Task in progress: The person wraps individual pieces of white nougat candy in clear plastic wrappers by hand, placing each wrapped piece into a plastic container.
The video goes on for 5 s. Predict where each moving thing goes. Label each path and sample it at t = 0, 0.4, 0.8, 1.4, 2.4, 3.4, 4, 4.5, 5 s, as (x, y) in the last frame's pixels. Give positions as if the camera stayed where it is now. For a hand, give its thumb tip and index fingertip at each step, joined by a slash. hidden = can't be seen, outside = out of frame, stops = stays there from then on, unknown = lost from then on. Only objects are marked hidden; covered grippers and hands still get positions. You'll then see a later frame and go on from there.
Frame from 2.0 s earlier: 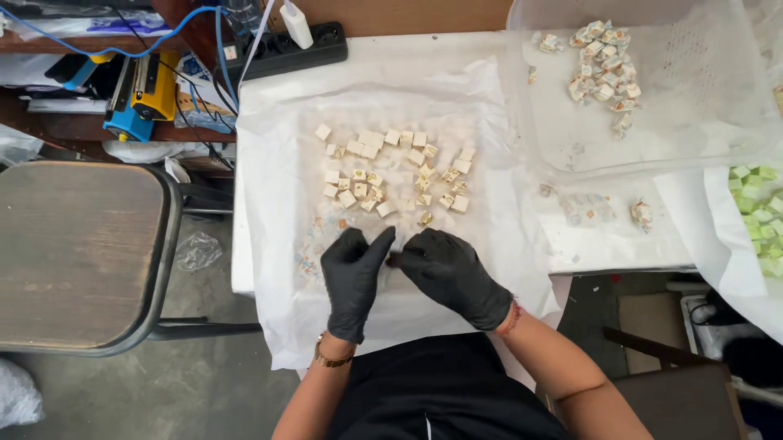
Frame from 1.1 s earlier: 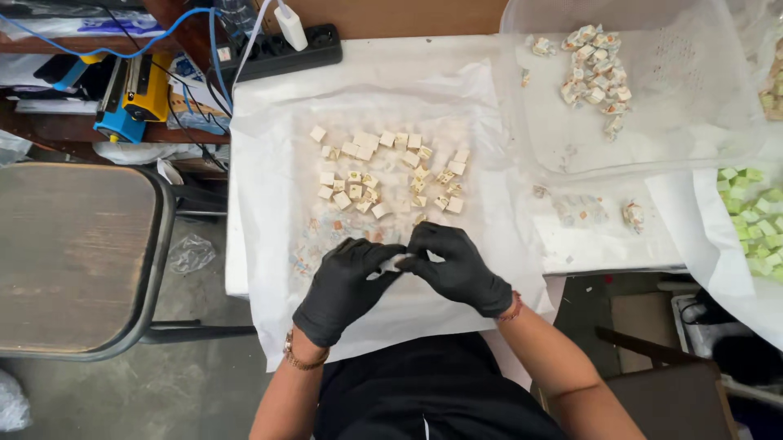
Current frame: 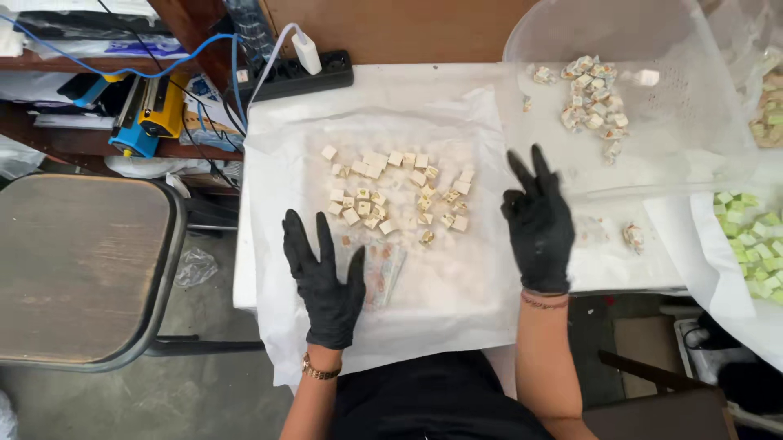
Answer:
left hand: (360, 246)/(322, 215) (364, 243)/(321, 208) (362, 242)/(321, 213) (361, 246)/(328, 218) (365, 247)/(340, 220) (377, 251)/(328, 214) (364, 244)/(318, 213) (351, 244)/(291, 219) (365, 247)/(286, 228)
right hand: (551, 177)/(531, 152) (485, 199)/(488, 183) (481, 206)/(473, 198) stops

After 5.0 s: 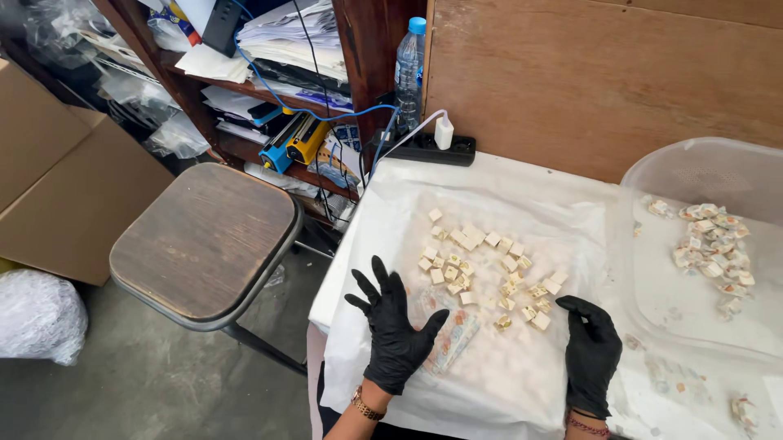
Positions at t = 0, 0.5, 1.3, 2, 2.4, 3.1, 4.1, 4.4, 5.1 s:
clear printed plastic wrapper: hidden hidden hidden hidden hidden (339, 309) (393, 298) (390, 286) (436, 308)
left hand: (446, 310)/(389, 268) (426, 317)/(391, 274) (444, 308)/(425, 272) (434, 313)/(390, 274) (279, 312)/(279, 300) (343, 301)/(338, 266) (405, 295)/(402, 288) (394, 281)/(393, 276) (444, 291)/(437, 305)
right hand: (572, 315)/(566, 306) (573, 315)/(566, 306) (575, 314)/(565, 303) (575, 316)/(566, 304) (575, 314)/(566, 304) (575, 316)/(566, 304) (583, 313)/(574, 301) (486, 308)/(485, 283) (474, 312)/(484, 287)

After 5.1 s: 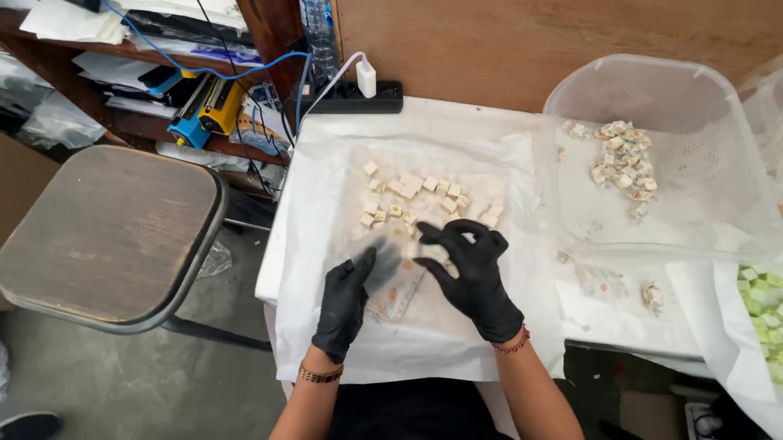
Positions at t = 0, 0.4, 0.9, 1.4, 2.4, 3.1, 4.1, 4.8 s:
white nougat cube: (412, 249) (402, 262) hidden hidden (395, 280) (401, 287) hidden (409, 299)
clear printed plastic wrapper: (379, 260) (389, 268) (410, 273) (410, 274) (392, 281) (401, 287) (392, 258) (409, 299)
left hand: (384, 242)/(380, 257) (402, 251)/(401, 260) (412, 268)/(410, 257) (418, 273)/(409, 267) (409, 285)/(397, 267) (411, 286)/(404, 273) (408, 254)/(401, 251) (423, 314)/(422, 290)
right hand: (416, 257)/(422, 231) (407, 265)/(396, 241) (411, 282)/(412, 271) (421, 257)/(430, 272) (406, 286)/(412, 276) (408, 278)/(404, 290) (407, 280)/(406, 264) (418, 302)/(422, 295)

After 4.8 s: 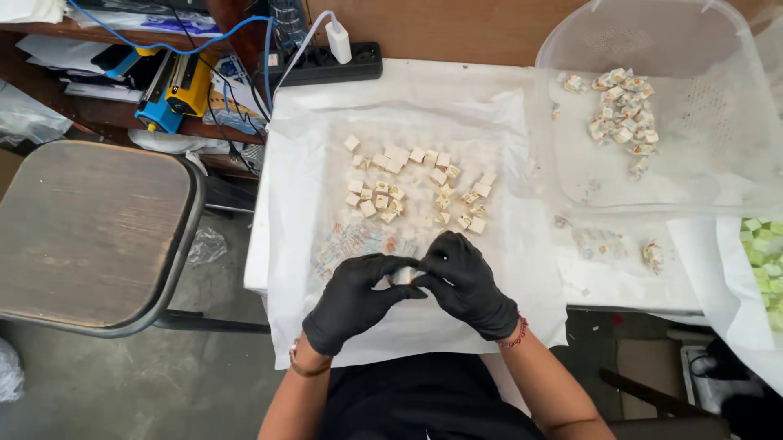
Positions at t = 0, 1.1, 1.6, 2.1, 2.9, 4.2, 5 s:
white nougat cube: (403, 276) (403, 274) (423, 278) (604, 179) (643, 161) stops
clear printed plastic wrapper: (403, 276) (403, 274) (420, 280) (608, 181) (643, 161) stops
left hand: (419, 290)/(416, 266) (424, 275)/(406, 261) (425, 269)/(428, 266) (372, 228)/(350, 199) (363, 212)/(344, 190) stops
right hand: (412, 278)/(416, 271) (419, 268)/(415, 255) (439, 252)/(432, 260) (563, 196)/(550, 180) (456, 217)/(451, 214) (450, 218)/(450, 213) (450, 219)/(451, 213)

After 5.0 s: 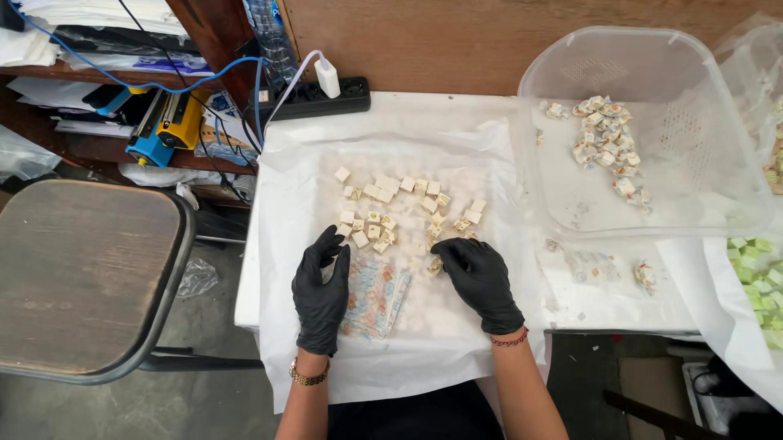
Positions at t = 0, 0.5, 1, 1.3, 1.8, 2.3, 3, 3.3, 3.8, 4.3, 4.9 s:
white nougat cube: (467, 253) (467, 253) (467, 253) hidden hidden hidden hidden hidden (452, 242) (460, 235) (466, 236)
left hand: (348, 250)/(333, 230) (322, 283)/(225, 265) (262, 280)/(212, 278) (260, 276)/(214, 270) (264, 275)/(214, 263) (265, 272)/(222, 257) (271, 267)/(237, 244) (270, 268)/(240, 243) (270, 267)/(243, 242) (272, 266)/(249, 239) (212, 268)/(229, 251)
right hand: (438, 251)/(439, 245) (481, 236)/(524, 213) (471, 232)/(554, 210) (427, 251)/(428, 213) (432, 249)/(425, 215) (431, 251)/(422, 218) (444, 242)/(434, 225) (448, 239)/(439, 224) (432, 247)/(442, 227) (451, 235)/(450, 218) (457, 235)/(451, 221)

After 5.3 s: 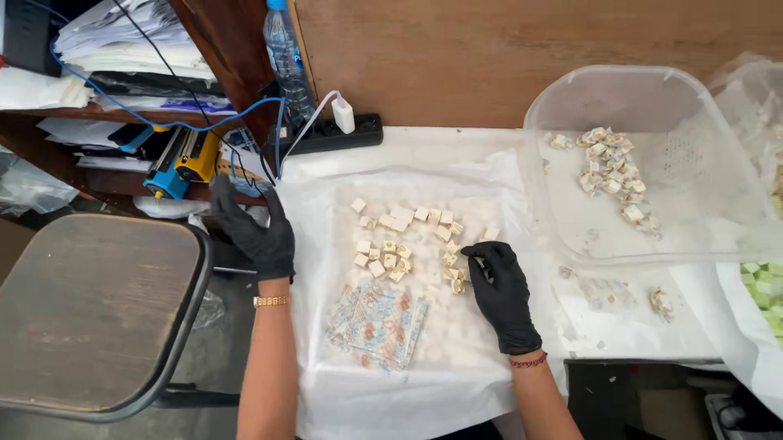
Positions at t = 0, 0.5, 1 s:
left hand: (262, 188)/(221, 179) (320, 203)/(299, 182) (321, 203)/(307, 192)

